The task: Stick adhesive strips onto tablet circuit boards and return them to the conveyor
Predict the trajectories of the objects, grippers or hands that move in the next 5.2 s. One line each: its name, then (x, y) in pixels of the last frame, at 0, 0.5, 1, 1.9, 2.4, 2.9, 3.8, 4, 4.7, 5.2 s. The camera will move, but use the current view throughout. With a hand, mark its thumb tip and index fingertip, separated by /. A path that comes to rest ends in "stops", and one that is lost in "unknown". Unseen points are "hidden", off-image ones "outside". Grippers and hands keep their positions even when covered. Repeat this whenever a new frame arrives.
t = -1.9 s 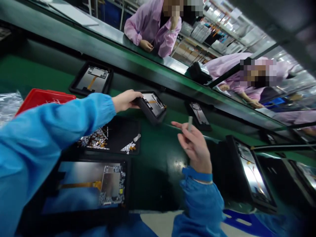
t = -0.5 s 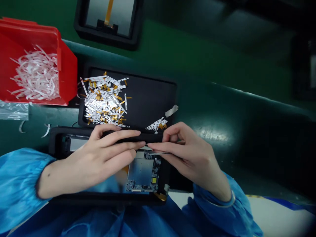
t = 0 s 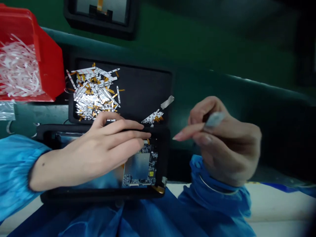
metal tweezers: (207, 124) (180, 122) (184, 121) (186, 121) (189, 122) (213, 195) (165, 212) (160, 214) (152, 203) (150, 202)
left hand: (133, 150)/(139, 149) (135, 155)/(138, 154) (148, 139)/(150, 145) (129, 162)/(146, 149) (129, 164)/(143, 152) (130, 158)/(146, 150) (154, 179)/(148, 180) (151, 180)/(143, 183) (135, 194)/(140, 187) (136, 198)/(142, 185)
right hand: (190, 128)/(176, 134) (158, 135)/(177, 122) (160, 132)/(180, 122) (159, 135)/(180, 123) (159, 135)/(181, 127) (195, 187)/(184, 186) (157, 191)/(154, 194) (155, 195)/(150, 193) (151, 195)/(148, 190) (151, 195)/(148, 190)

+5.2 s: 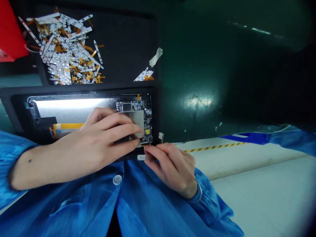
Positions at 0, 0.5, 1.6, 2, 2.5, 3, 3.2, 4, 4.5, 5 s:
tablet in black foam tray: (88, 124) (88, 124) (88, 124) (96, 131) (92, 134) (94, 142) (105, 88) outside hidden hidden
metal tweezers: (148, 157) (148, 155) (168, 138) (180, 125) (223, 19) hidden hidden hidden (101, 40) (108, 32)
thin white strip with orange tab: hidden hidden hidden hidden hidden hidden hidden hidden (98, 57) (99, 50)
left hand: (132, 150)/(138, 143) (132, 149)/(141, 143) (134, 152)/(135, 150) (122, 104)/(124, 96) (101, 90)/(111, 86) (1, 86)/(14, 99) unknown
right hand: (148, 151)/(146, 148) (148, 148)/(145, 148) (143, 151)/(162, 136) (164, 125)/(170, 120) outside outside outside (92, 38)/(97, 32) (100, 57)/(100, 49) (99, 49)/(104, 43)

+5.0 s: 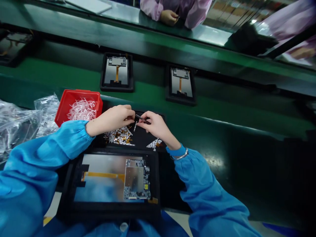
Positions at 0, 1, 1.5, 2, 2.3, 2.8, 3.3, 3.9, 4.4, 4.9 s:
metal tweezers: (142, 119) (164, 155) (160, 152) (151, 160) (150, 163) (149, 165) (185, 150) (163, 146) stops
thin white strip with orange tab: (136, 125) (145, 140) (134, 151) (136, 155) (137, 155) (137, 156) (142, 160) stops
left hand: (133, 121)/(131, 121) (144, 141)/(142, 136) (116, 148)/(131, 151) (106, 146)/(118, 138) (122, 158)/(134, 154) (123, 159)/(134, 154) (135, 160)/(140, 157) (137, 161)/(140, 161) (144, 162)/(140, 160) (130, 173)/(140, 166)
right hand: (136, 124)/(139, 123) (147, 151)/(146, 144) (147, 154)/(143, 153) (148, 157)/(142, 156) (147, 157)/(140, 155) (149, 161)/(139, 156) (177, 144)/(168, 156) (151, 152)/(163, 146) stops

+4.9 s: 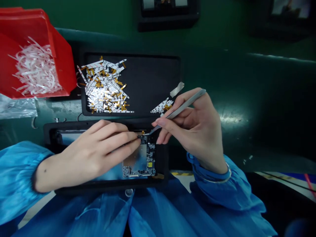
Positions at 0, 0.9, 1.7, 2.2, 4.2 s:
tablet in black foam tray: (109, 156) (109, 156) (109, 156) (104, 159) (100, 152)
metal tweezers: (178, 111) (178, 112) (189, 185) (182, 205) (165, 202)
left hand: (126, 152)/(139, 140) (125, 148)/(143, 138) (120, 149)/(141, 143) (137, 131)/(138, 128) unknown
right hand: (155, 119)/(176, 110) (155, 121)/(177, 112) (182, 181)/(169, 182) (165, 188)/(164, 185) (155, 191)/(150, 184)

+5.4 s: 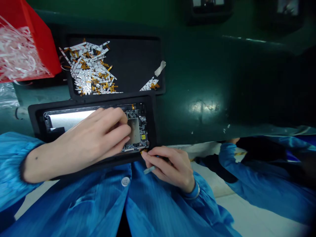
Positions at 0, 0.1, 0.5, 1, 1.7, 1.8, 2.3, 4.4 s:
metal tweezers: (154, 167) (155, 168) (152, 166) (152, 166) (146, 161) (146, 160) (147, 159) (165, 142)
left hand: (128, 139)/(127, 136) (125, 137)/(125, 136) (123, 138)/(126, 133) (123, 138)/(126, 134) (124, 141)/(126, 139) (124, 145)/(129, 142) (126, 146)/(136, 147) unknown
right hand: (147, 155)/(143, 156) (146, 156)/(143, 156) (147, 154)/(143, 156) (145, 153)/(144, 156) (143, 155)/(143, 155) (142, 154)/(143, 154) (142, 152)/(143, 153) (144, 148)/(152, 143)

